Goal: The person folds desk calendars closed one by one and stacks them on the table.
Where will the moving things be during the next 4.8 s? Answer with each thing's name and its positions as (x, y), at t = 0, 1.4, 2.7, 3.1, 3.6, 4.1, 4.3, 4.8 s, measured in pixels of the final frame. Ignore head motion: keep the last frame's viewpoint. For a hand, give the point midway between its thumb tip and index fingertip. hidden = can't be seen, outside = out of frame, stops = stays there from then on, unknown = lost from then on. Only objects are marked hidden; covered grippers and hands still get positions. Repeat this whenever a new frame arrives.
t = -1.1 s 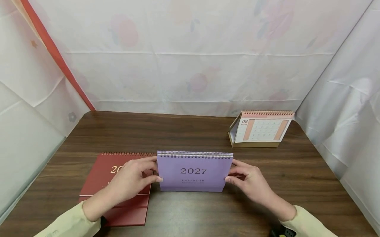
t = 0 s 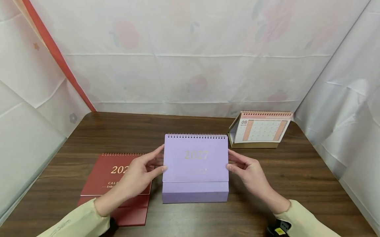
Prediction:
purple 2027 desk calendar: (195, 168) (194, 183) (193, 183) (193, 183) (193, 181) (193, 179) (187, 179) (153, 181)
left hand: (161, 156) (161, 176) (167, 192) (165, 179) (160, 162) (160, 163) (153, 162) (123, 161)
right hand: (222, 159) (216, 176) (212, 196) unknown

